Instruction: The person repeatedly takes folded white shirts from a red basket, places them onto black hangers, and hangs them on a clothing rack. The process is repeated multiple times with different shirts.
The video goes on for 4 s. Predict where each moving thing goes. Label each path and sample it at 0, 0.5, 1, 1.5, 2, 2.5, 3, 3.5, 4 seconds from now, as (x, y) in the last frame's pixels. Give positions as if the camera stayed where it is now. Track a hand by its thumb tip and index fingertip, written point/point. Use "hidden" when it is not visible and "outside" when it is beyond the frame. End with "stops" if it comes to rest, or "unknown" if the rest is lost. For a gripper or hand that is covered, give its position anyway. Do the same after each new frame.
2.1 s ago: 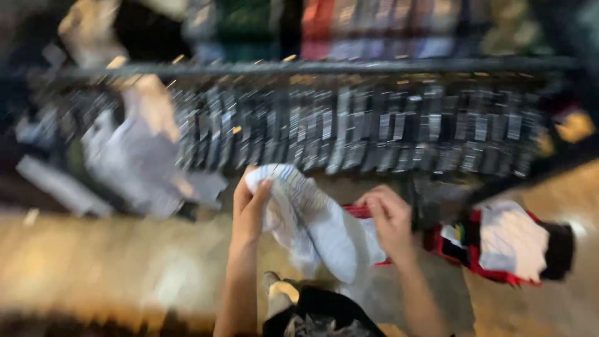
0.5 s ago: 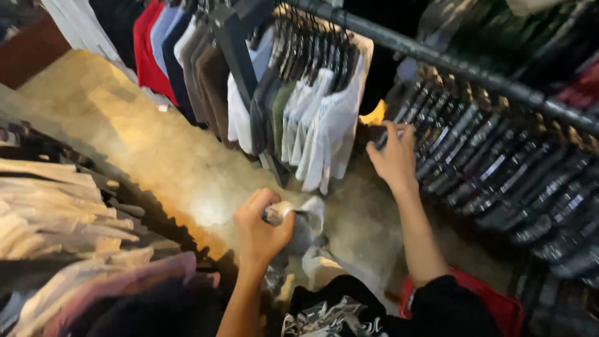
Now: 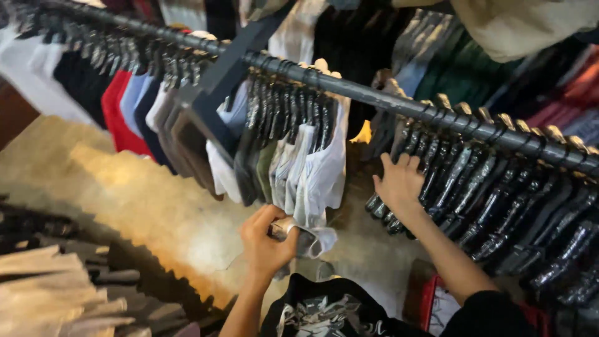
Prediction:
white striped shirt: (307, 241) (328, 218) (303, 223) (292, 206) (296, 197) (315, 203) (322, 190) (283, 189) (296, 225)
black hanger: (386, 168) (386, 168) (365, 127) (360, 150) (386, 291) (380, 292) (373, 278) (319, 213) (254, 163)
left hand: (291, 223)/(284, 220) (312, 203)/(305, 197) (299, 195)/(297, 184) (291, 166)/(292, 158) (312, 144)/(307, 140) (331, 168)/(323, 160) (354, 232)/(360, 221) (329, 250)/(347, 240) (287, 221)/(295, 201)
right hand: (378, 176)/(388, 159) (384, 182)/(392, 148) (367, 189)/(381, 152) (391, 227)/(411, 199) outside outside/(409, 324) outside/(396, 320) (401, 297)/(401, 258) (362, 231)/(349, 218)

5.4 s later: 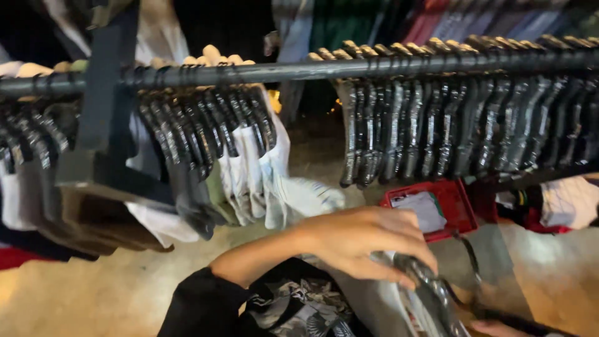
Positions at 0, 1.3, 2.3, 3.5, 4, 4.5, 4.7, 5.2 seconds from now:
white striped shirt: (360, 271) (291, 170) (258, 153) stops
white striped shirt: (419, 211) (419, 211) (419, 211) (419, 211) (419, 211) (446, 193) (459, 195) outside
black hanger: (416, 276) (281, 101) hidden hidden hidden hidden hidden hidden
left hand: (404, 295)/(425, 277) (258, 70)/(260, 68) (360, 188)/(363, 186) unknown
right hand: outside/(448, 323) (283, 126)/(292, 103) (371, 242)/(383, 229) unknown

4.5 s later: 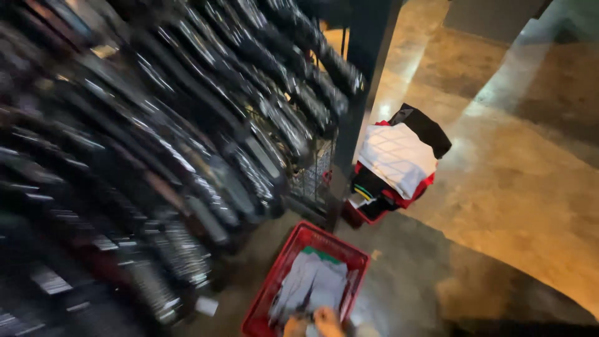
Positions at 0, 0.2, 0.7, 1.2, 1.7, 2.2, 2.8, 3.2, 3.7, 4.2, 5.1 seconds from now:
white striped shirt: (311, 288) (308, 314) hidden hidden hidden hidden hidden hidden hidden hidden hidden
left hand: (312, 320)/(316, 322) (325, 329)/(326, 317) outside outside unknown
right hand: (317, 318)/(317, 318) (324, 303)/(324, 302) outside unknown

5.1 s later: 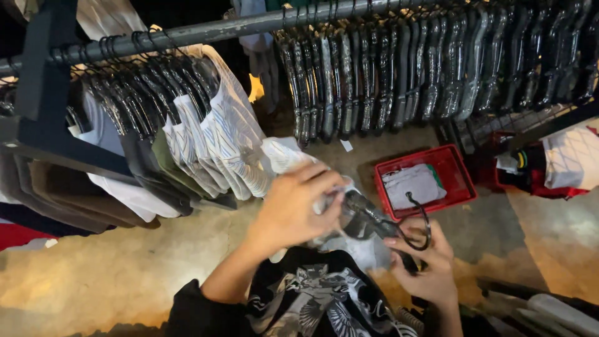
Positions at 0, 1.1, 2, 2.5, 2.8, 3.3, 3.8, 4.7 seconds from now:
white striped shirt: (323, 206) (282, 226) (323, 229) (352, 242) (338, 223) (312, 198) (257, 154) (215, 136)
black hanger: (370, 213) (331, 204) (327, 216) (354, 218) (353, 216) (311, 156) (217, 76) hidden
left hand: (337, 199)/(338, 186) (325, 215)/(325, 190) (332, 212)/(340, 201) (349, 225)/(367, 206) (296, 168)/(307, 165) (260, 127)/(262, 117) (238, 188)/(250, 181) (311, 202)/(324, 192)
right hand: (393, 254)/(387, 239) (348, 215)/(336, 208) (473, 257)/(458, 220) (357, 231)/(376, 197) (367, 233)/(365, 207) (317, 166)/(318, 153) (234, 79)/(232, 61) (360, 177)/(360, 155)

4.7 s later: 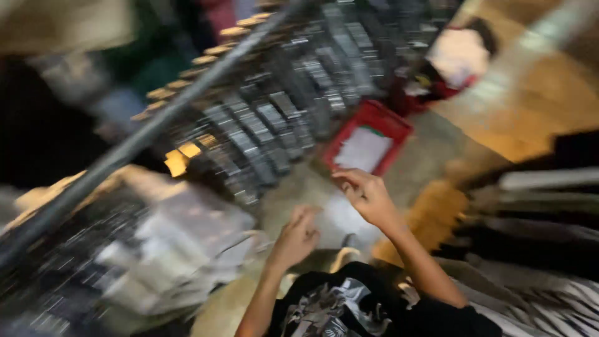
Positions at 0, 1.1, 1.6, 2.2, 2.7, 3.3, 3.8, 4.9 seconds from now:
white striped shirt: (362, 151) (362, 151) (371, 170) (379, 149) (366, 155) (398, 316) outside outside
left hand: (318, 234)/(323, 218) (378, 186)/(374, 185) (350, 201)/(343, 204) (370, 169)/(363, 153) (300, 192)/(293, 185) (363, 289)/(321, 283) (334, 329)/(285, 322) outside
right hand: (348, 189)/(336, 170) (362, 187)/(360, 181) (341, 208)/(342, 209) (384, 155)/(387, 153) (373, 149)/(372, 136) (345, 232)/(325, 212) (298, 313)/(251, 293) (220, 189)/(194, 133)

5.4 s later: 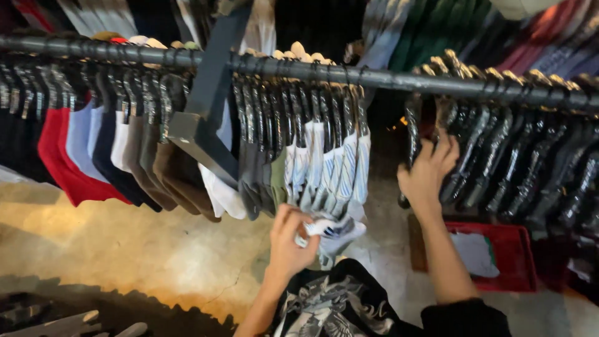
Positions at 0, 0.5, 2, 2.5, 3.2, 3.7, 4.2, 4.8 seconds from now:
white striped shirt: (332, 236) (321, 224) (381, 262) (324, 298) (298, 273) (361, 271) (371, 278) (442, 315)
black hanger: (414, 145) (470, 195) (456, 284) (406, 273) (404, 279) (368, 266) (388, 268) (438, 297)
left hand: (317, 234)/(312, 225) (298, 203)/(299, 192) (365, 255)/(358, 257) (357, 299)/(355, 272) (369, 296)/(374, 266) (345, 290)/(345, 257) (375, 295)/(375, 278) (415, 293)/(418, 268)
right hand: (402, 166)/(427, 142) (476, 258)/(478, 242) (494, 317)/(485, 285) (430, 296)/(421, 287) (348, 277)/(342, 260) (446, 225)/(423, 211) (456, 218)/(455, 215) (553, 322)/(541, 286)

